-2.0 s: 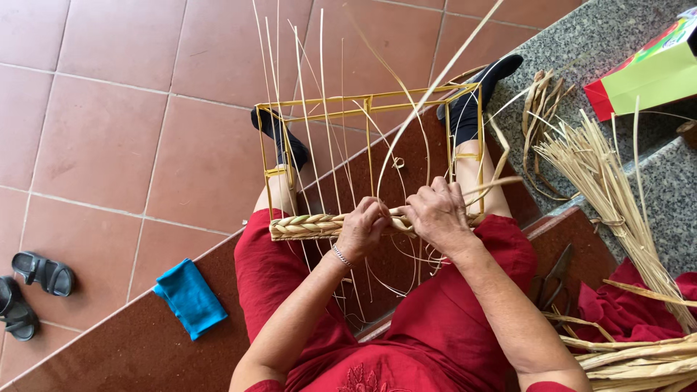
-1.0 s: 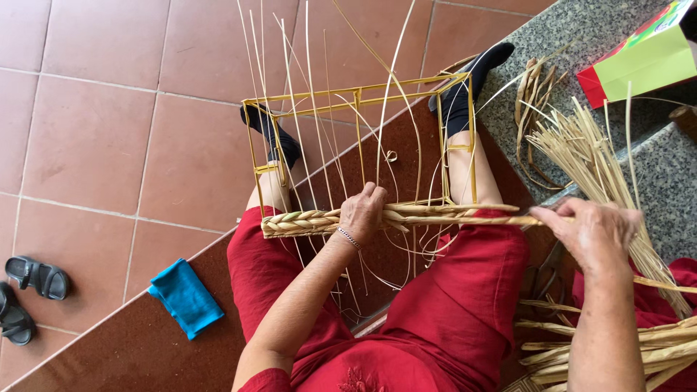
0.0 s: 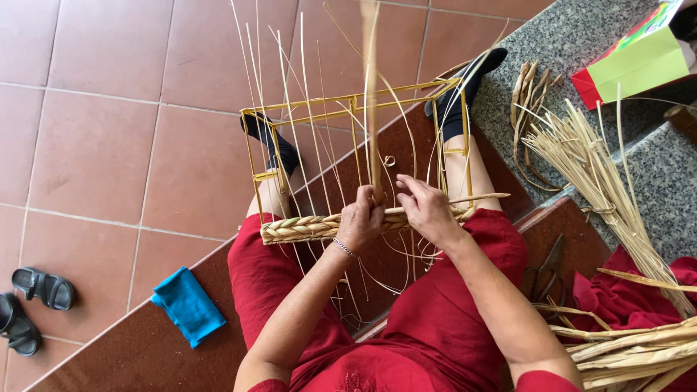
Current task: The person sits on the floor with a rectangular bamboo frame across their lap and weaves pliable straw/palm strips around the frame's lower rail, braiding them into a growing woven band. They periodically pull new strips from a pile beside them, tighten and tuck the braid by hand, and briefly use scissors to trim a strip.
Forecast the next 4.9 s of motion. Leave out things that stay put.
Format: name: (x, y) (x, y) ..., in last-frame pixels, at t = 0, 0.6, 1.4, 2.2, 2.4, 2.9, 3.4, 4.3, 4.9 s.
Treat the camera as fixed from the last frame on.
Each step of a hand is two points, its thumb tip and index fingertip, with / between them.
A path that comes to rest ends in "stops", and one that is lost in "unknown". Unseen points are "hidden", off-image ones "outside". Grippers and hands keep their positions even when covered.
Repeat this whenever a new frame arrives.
left hand: (379, 205)/(373, 192) (396, 221)/(393, 210) (399, 225)/(392, 219) (396, 199)/(387, 181) (400, 203)/(397, 187) (407, 211)/(405, 205) (396, 199)/(389, 187) (410, 208)/(407, 203) (397, 198)/(389, 170)
right hand: (400, 195)/(400, 176) (397, 213)/(391, 207) (422, 213)/(432, 211) (420, 214)/(427, 211) (430, 228)/(431, 211) (431, 193)/(439, 174) (414, 192)/(420, 167) (425, 206)/(440, 205) (524, 209)/(541, 218)

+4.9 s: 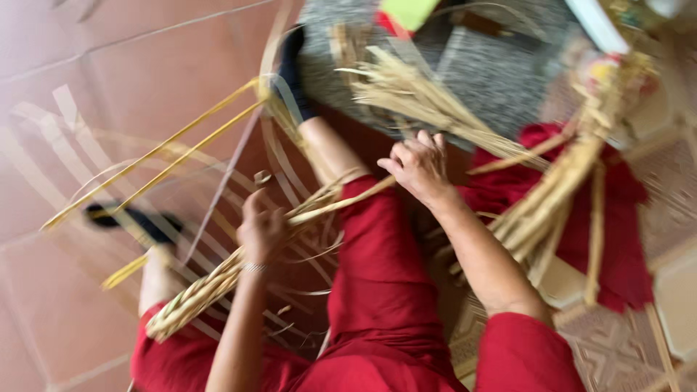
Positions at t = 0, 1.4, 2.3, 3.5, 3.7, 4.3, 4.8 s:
bundle of thick dried palm strips: (558, 185) (587, 199) (585, 190) (452, 236) stops
single long dried palm strip: hidden (499, 200) (421, 193) (412, 161) (409, 165) (400, 155) (398, 151)
left hand: (279, 212)/(257, 192) (439, 234)/(435, 231) (319, 251)/(320, 247) (284, 216)/(280, 211) (284, 226)/(280, 224) (287, 225)/(279, 224) (289, 215)/(276, 197)
right hand: (383, 164)/(399, 164) (597, 165)/(607, 154) (622, 150)/(656, 148) (307, 203)/(312, 200) (299, 210)/(308, 206) (292, 219)/(302, 210) (333, 214)/(334, 205)

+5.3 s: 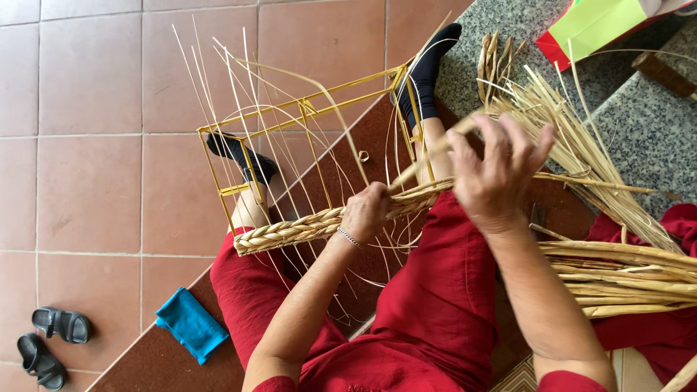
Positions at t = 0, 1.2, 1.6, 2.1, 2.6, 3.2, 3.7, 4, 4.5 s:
single long dried palm strip: (539, 176) (526, 173) (526, 173) (537, 175) (540, 191) (531, 110) (543, 168) (542, 174) (582, 166)
left hand: (388, 196)/(384, 194) (386, 199)/(383, 195) (386, 188)/(380, 184) (385, 188)/(371, 172) (392, 187)/(394, 184) (414, 205)/(398, 198) (397, 193)/(395, 189) (397, 193)/(392, 187) (400, 186)/(385, 160)
right hand: (444, 148)/(453, 149) (400, 187)/(412, 179) (406, 197)/(422, 196) (449, 177)/(458, 175) (442, 198)/(445, 191) (434, 166)/(439, 168) (417, 187)/(430, 170) (414, 190)/(436, 181) (465, 185)/(482, 182)

